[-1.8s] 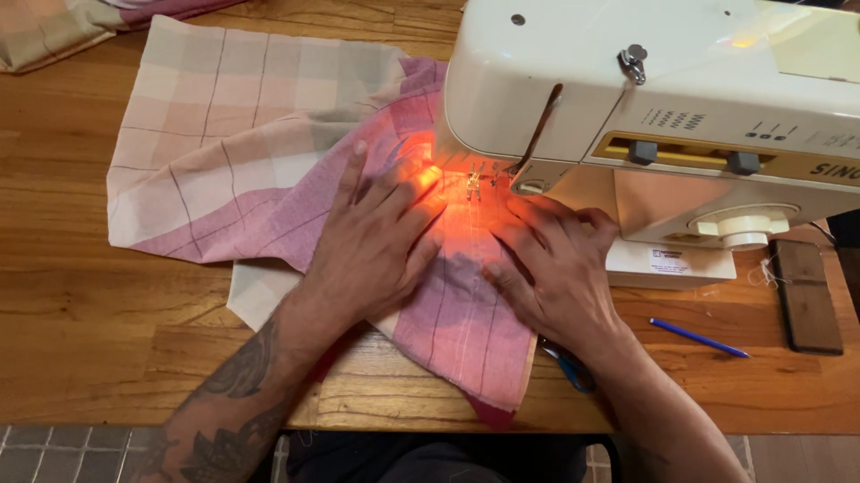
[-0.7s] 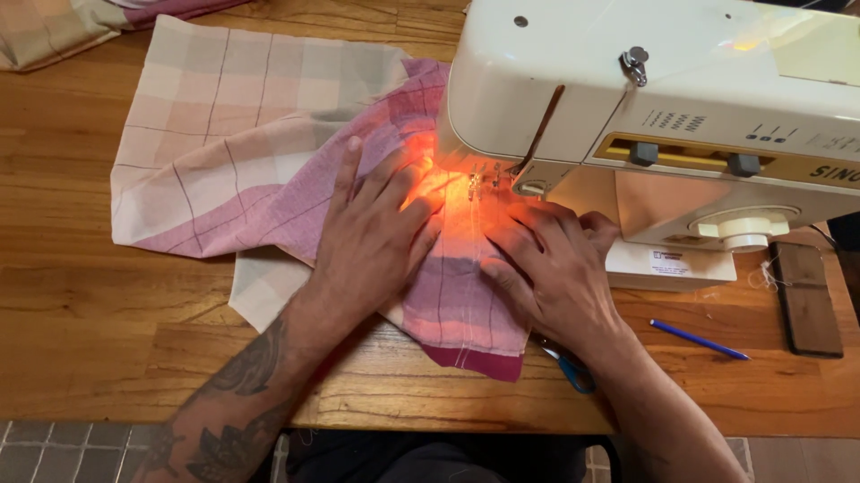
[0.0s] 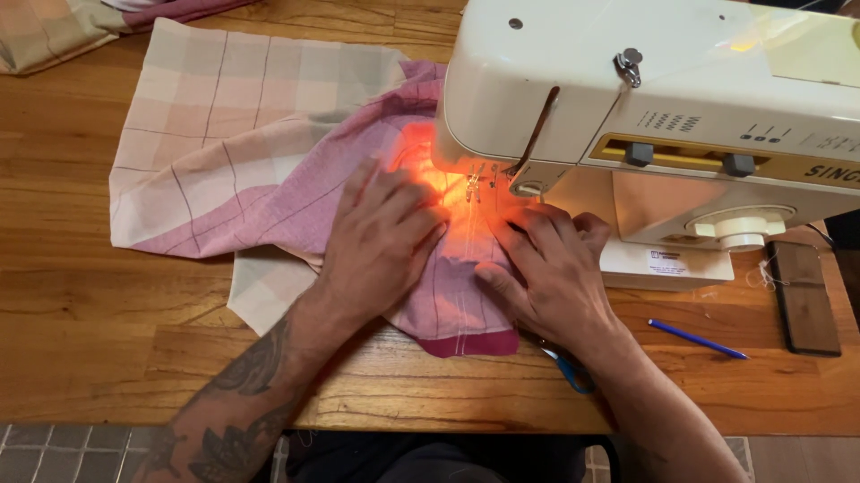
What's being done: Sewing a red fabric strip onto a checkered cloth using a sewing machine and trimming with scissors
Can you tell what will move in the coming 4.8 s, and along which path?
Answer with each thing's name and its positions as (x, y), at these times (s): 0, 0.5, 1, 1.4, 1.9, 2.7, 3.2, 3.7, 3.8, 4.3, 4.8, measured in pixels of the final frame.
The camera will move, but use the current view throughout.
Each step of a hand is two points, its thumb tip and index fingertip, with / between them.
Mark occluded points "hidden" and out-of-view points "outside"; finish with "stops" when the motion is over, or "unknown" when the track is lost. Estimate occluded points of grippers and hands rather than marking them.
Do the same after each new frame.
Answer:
checkered cloth with red strip: (312, 174) (311, 173) (310, 170) (304, 169) (301, 169) (300, 166) (298, 166) (297, 163) stops
left hand: (443, 224)/(437, 217) (456, 240)/(441, 198) (448, 233)/(440, 191) (441, 229)/(442, 187) (433, 219)/(435, 179) (455, 238)/(443, 200) (442, 230)/(441, 191) (456, 235)/(434, 217) (453, 234)/(436, 214) (443, 223)/(441, 199) (453, 233)/(450, 208)

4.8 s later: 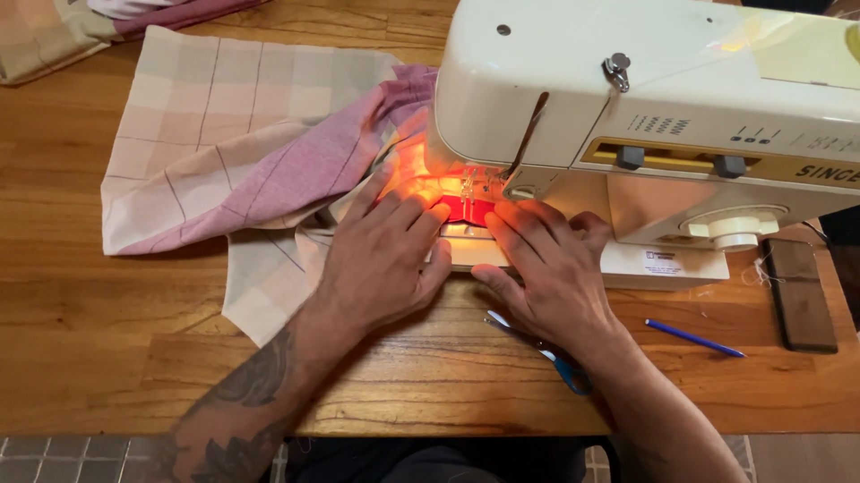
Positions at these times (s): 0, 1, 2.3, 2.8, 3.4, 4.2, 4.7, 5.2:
checkered cloth with red strip: (285, 170) (280, 169) (272, 178) (257, 178) (249, 166) stops
blue-handled scissors: (544, 352) (544, 352) (544, 352) (544, 352) (540, 357) (395, 241) (396, 247) (390, 264)
left hand: (448, 237)/(446, 212) (449, 227)/(444, 188) (438, 95)/(477, 62) (385, 167)/(384, 154) (366, 182)/(358, 170) (375, 183)/(362, 169) (374, 180)/(361, 166) (361, 175)/(354, 170)
right hand: (472, 270)/(490, 220) (473, 261)/(493, 192) (550, 376)/(557, 332) (588, 375)/(588, 342) (563, 399)/(542, 351) (401, 257)/(382, 250) (387, 273)/(384, 255) (385, 307)/(405, 263)

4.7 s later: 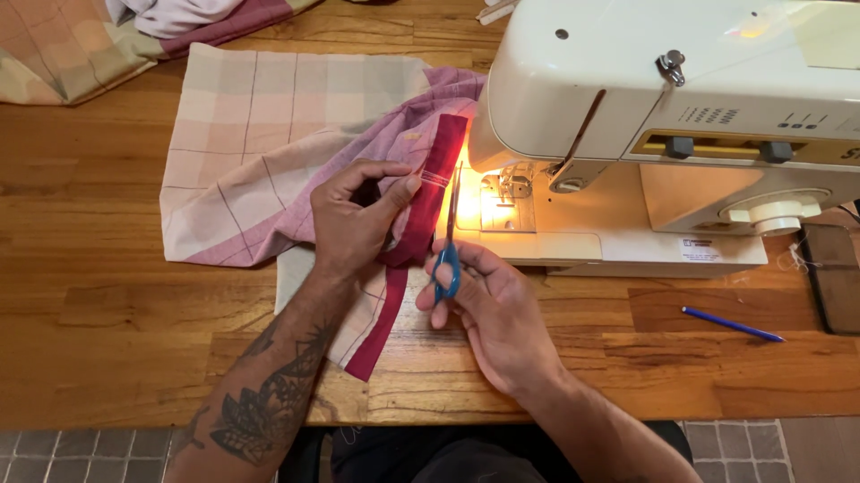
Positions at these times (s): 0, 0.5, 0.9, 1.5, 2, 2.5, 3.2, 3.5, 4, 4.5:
checkered cloth with red strip: (312, 169) (309, 173) (310, 173) (311, 175) (300, 177) (303, 230) (308, 267) (309, 266) (306, 287) (314, 279)
blue-handled scissors: (450, 241) (444, 257) (446, 234) (437, 243) (492, 337) (541, 330) (574, 409) (574, 409) (574, 409) (571, 364)
left hand: (420, 180)/(408, 167) (407, 176)/(400, 171) (413, 176)/(401, 166) (411, 175)/(400, 165) (319, 155)/(315, 140) (349, 350)/(354, 343) (314, 455)/(303, 426) (416, 371)/(410, 352) (419, 399)/(420, 399) (426, 394)/(428, 393)
right hand: (439, 267)/(431, 251) (436, 299)/(451, 257) (433, 271)/(456, 234) (425, 289)/(443, 248) (521, 372)/(505, 338) (527, 377)/(524, 332) (449, 443)/(450, 422) (432, 352)/(442, 339) (551, 369)/(554, 355) (612, 375)/(584, 328)

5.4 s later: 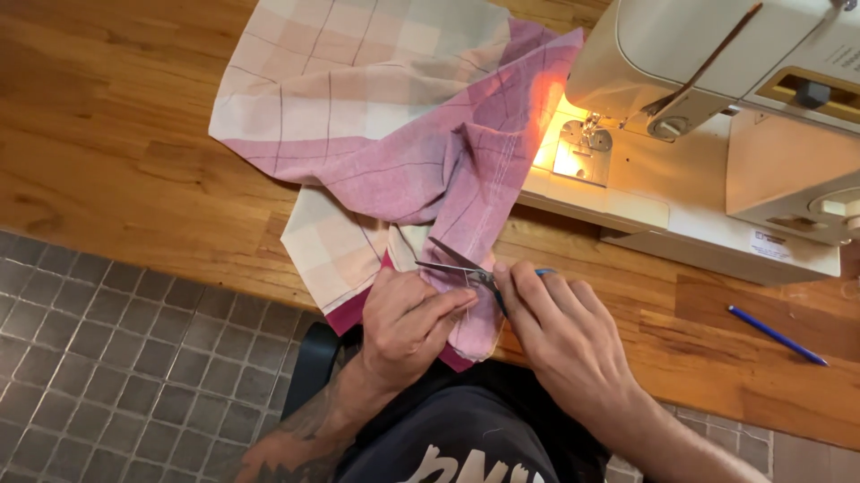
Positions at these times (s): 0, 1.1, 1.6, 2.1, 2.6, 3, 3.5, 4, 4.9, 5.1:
checkered cloth with red strip: (390, 154) (385, 159) (389, 171) (315, 289) (291, 235) (308, 232) (297, 245) (274, 214) (298, 162) (298, 168)
blue-handled scissors: (485, 278) (653, 305) stops
left hand: (470, 300)/(471, 293) (432, 360)/(432, 351) (383, 332)/(338, 256) unknown
right hand: (519, 305)/(503, 266) (456, 384)/(458, 345) (523, 376)/(519, 367) (542, 458)/(533, 452) (502, 297)/(504, 281) (465, 334)/(462, 311) (465, 266)/(486, 253) (419, 313)/(442, 278) (457, 294)/(461, 295) (505, 315)/(507, 328)

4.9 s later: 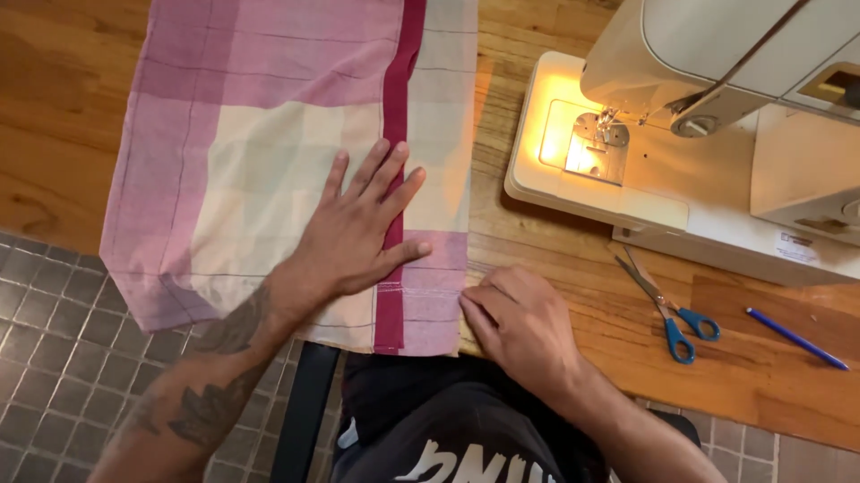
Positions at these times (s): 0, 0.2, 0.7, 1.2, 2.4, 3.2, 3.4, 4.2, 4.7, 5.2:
blue-handled scissors: (665, 305) (665, 305) (665, 305) (665, 305) (665, 305) (672, 328) (686, 340) (491, 342) (476, 314) (486, 322)
left hand: (432, 250)/(424, 170) (432, 249)/(425, 169) (447, 261)/(443, 204) (446, 260)/(442, 202) (447, 262)/(457, 219) (460, 344)/(467, 331) (463, 340)/(466, 333) (475, 343)/(479, 334) (484, 342)/(483, 340) (496, 357)/(490, 353)
right hand: (463, 299)/(467, 299) (513, 320)/(514, 333) (461, 302)/(475, 305) (483, 306)/(488, 287) (481, 305)/(487, 307) (701, 373)/(699, 329) (702, 391)/(707, 338) (510, 373)/(510, 333) (484, 352)/(489, 313) (496, 362)/(498, 316)

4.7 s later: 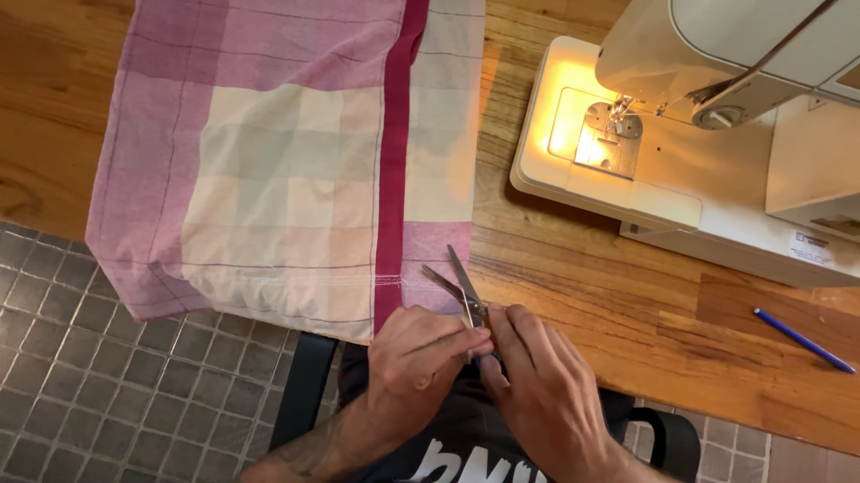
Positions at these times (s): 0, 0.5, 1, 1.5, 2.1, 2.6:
checkered cloth with red strip: (292, 150) (292, 150) (292, 150) (292, 150) (305, 154) (305, 162)
blue-handled scissors: (478, 310) (490, 319) (766, 344) (799, 364) stops
left hand: (485, 338)/(485, 337) (498, 355)/(492, 351) (577, 437)/(582, 435) (620, 362)/(604, 367) (437, 275)/(377, 243) (156, 199)/(148, 182)
right hand: (485, 349)/(491, 308) (497, 358)/(500, 311) (769, 395)/(757, 350) (622, 372)/(622, 363) outside (463, 362)/(450, 313)

